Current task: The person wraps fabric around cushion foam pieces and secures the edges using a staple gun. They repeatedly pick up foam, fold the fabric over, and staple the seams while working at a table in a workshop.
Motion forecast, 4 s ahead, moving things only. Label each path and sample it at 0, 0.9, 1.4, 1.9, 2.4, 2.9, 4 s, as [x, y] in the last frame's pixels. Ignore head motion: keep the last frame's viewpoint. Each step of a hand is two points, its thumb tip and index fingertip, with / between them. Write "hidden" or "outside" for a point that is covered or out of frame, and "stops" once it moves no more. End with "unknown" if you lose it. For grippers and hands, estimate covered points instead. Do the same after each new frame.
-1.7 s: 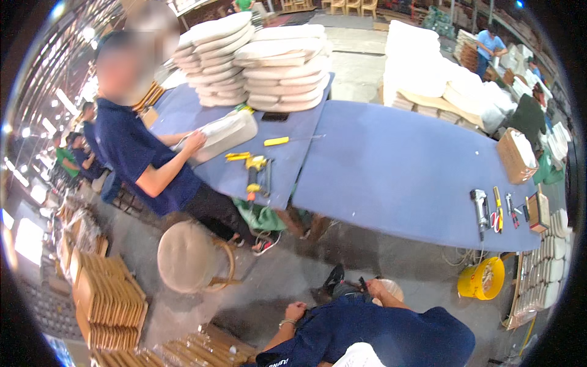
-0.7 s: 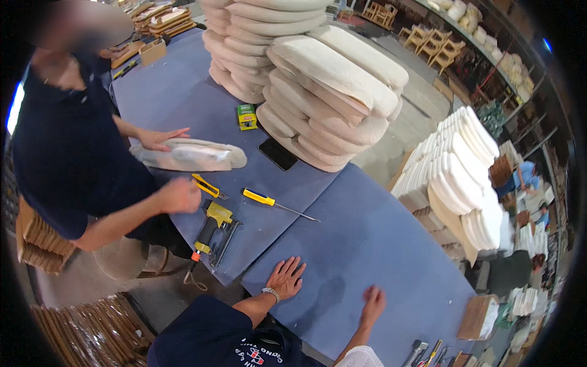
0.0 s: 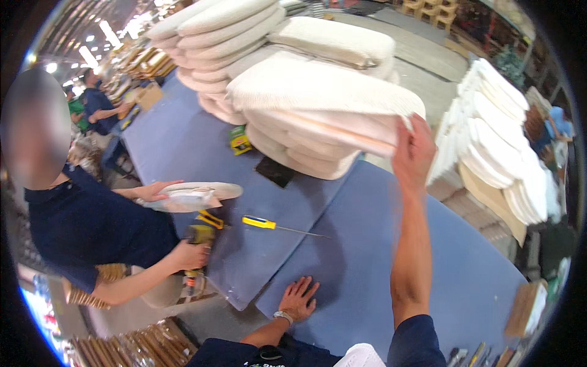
foam cushion in beige fabric cover: [326, 103] [387, 341] [377, 348] [396, 331] outside outside outside
left hand: [314, 301]/[317, 284] [307, 285]/[329, 288] [312, 286]/[332, 295] [311, 287]/[327, 284] [487, 318]/[472, 319] unknown
right hand: [400, 123]/[401, 117] [462, 326]/[459, 327] [440, 342]/[433, 344] [446, 319]/[438, 322] outside/[474, 356] [436, 364]/[473, 339] outside

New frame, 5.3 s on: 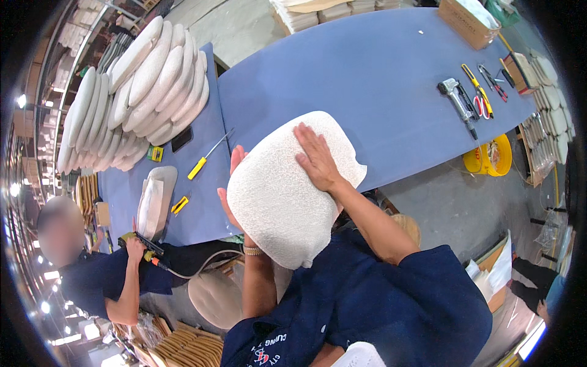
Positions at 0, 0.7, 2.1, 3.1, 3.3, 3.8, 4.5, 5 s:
foam cushion in beige fabric cover: [289, 191] [317, 169] [270, 162] [244, 204] [246, 203] [257, 199] [326, 144] [307, 149]
left hand: [214, 188]/[235, 151] [286, 244]/[276, 195] [209, 145]/[236, 141] [160, 175]/[206, 181] [158, 179]/[210, 181] [194, 145]/[224, 113] [306, 186]/[314, 182] [200, 165]/[210, 148]
right hand: [295, 158]/[295, 129] [375, 94]/[354, 96] [266, 150]/[259, 115] [253, 161]/[251, 134] [237, 172]/[230, 150] [251, 171]/[229, 166] [307, 74]/[311, 75] [424, 106]/[420, 113]

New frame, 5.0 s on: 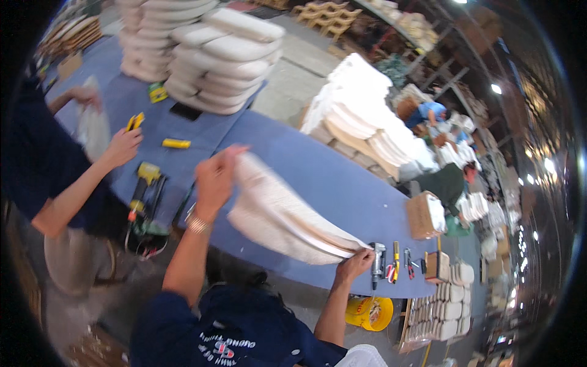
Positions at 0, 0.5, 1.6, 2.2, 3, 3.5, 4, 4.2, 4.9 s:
foam cushion in beige fabric cover: [289, 216] [284, 217] [343, 237] [317, 215] [293, 200] [292, 203] [297, 210] [291, 221] [303, 215]
left hand: [234, 154]/[245, 152] [305, 149]/[307, 159] [336, 243]/[326, 215] [335, 196]/[312, 192] [285, 178]/[285, 163] [317, 148]/[304, 163] [301, 171]/[308, 173] [291, 198]/[295, 205] [313, 166]/[315, 166]
right hand: [365, 245]/[359, 247] [307, 224]/[320, 210] [372, 222]/[366, 213] [353, 168]/[342, 181] [303, 164]/[309, 156] [324, 181]/[326, 168] [306, 179]/[324, 173] [308, 177]/[317, 177] [318, 181]/[324, 168]

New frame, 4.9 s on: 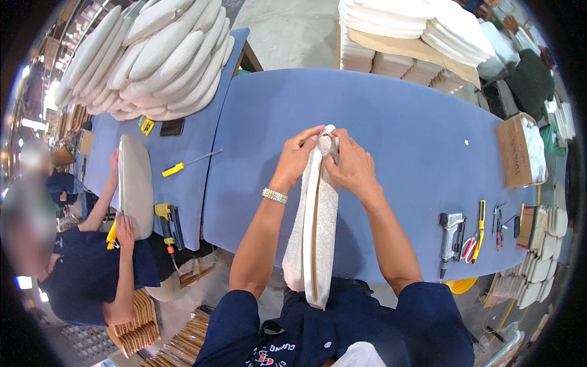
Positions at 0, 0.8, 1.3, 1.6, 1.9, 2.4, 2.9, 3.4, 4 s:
foam cushion in beige fabric cover: [312, 220] [319, 214] [322, 214] [326, 213] [334, 209] [328, 197] [337, 190] [330, 184] [322, 186]
left hand: [317, 138]/[324, 131] [333, 134]/[329, 138] [337, 134]/[333, 139] [350, 120]/[354, 131] [352, 128]/[358, 139] [339, 136]/[350, 128] [335, 137]/[344, 138] [324, 145]/[333, 144] [333, 106]/[349, 111]
right hand: [327, 160]/[336, 133] [334, 154]/[342, 136] [342, 151]/[351, 148] [346, 145]/[342, 156] [349, 147]/[352, 151] [340, 159]/[344, 163] [340, 155]/[345, 154] [353, 133]/[346, 125] [332, 139]/[335, 127]

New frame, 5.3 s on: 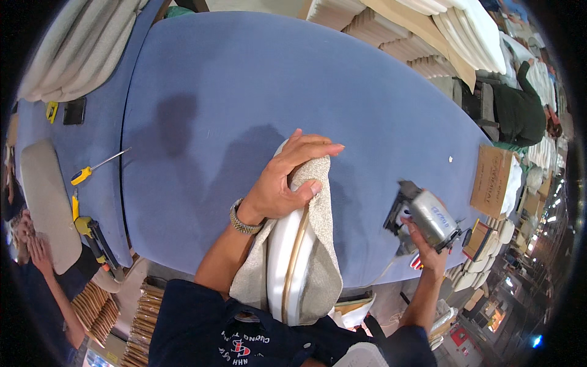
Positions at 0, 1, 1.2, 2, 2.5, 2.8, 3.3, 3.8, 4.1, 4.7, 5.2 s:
foam cushion in beige fabric cover: [293, 239] [289, 231] [292, 242] [295, 240] [291, 252] [270, 244] [319, 317] [309, 359] [259, 334] [247, 259] [256, 264]
silver pneumatic staple gun: [424, 218] [368, 221] [360, 218] [371, 215] [349, 202] [373, 196] [384, 213] stops
left hand: [315, 191]/[337, 150] [321, 185]/[348, 146] [342, 127]/[347, 157] [347, 126]/[343, 160] [333, 117]/[335, 149] [321, 141]/[293, 131] [330, 326]/[299, 267] outside [316, 363]/outside [221, 358]/[181, 350] [246, 359]/[227, 360]
right hand: [409, 225]/[417, 204] [359, 243]/[353, 178] [353, 247]/[347, 177] [360, 225]/[351, 168] [348, 221]/[348, 170] [368, 207]/[383, 177] [446, 251]/[461, 214] [439, 358]/[418, 300] [418, 344]/[388, 295] [320, 135]/[294, 140] [327, 158]/[305, 156]

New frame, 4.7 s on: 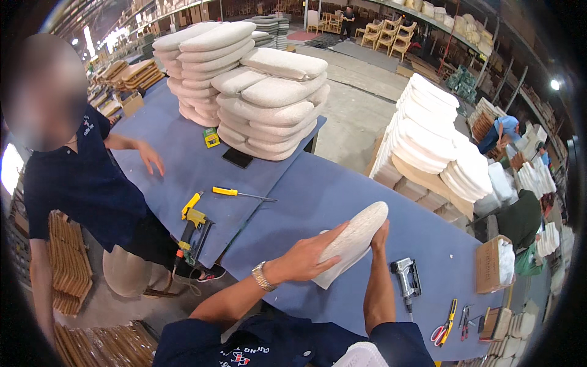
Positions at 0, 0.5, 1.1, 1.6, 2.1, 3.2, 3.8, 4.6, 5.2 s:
foam cushion in beige fabric cover: [351, 243] [337, 276] [379, 258] [371, 272] [361, 257] [332, 294] [352, 313] [360, 296] [373, 286]
left hand: [340, 261]/[345, 221] [326, 311]/[330, 281] [300, 286]/[305, 284] [371, 260]/[370, 225] [379, 257]/[342, 216] [348, 267]/[336, 268] [347, 298]/[343, 294] [365, 277]/[359, 279] [396, 236]/[398, 246]
right hand: [381, 213]/[369, 219] [377, 247]/[365, 247] [436, 230]/[432, 204] [379, 201]/[356, 202] [356, 189]/[341, 188] [387, 267]/[388, 262] [389, 292]/[400, 281] [391, 239]/[390, 238] [399, 247]/[399, 248]

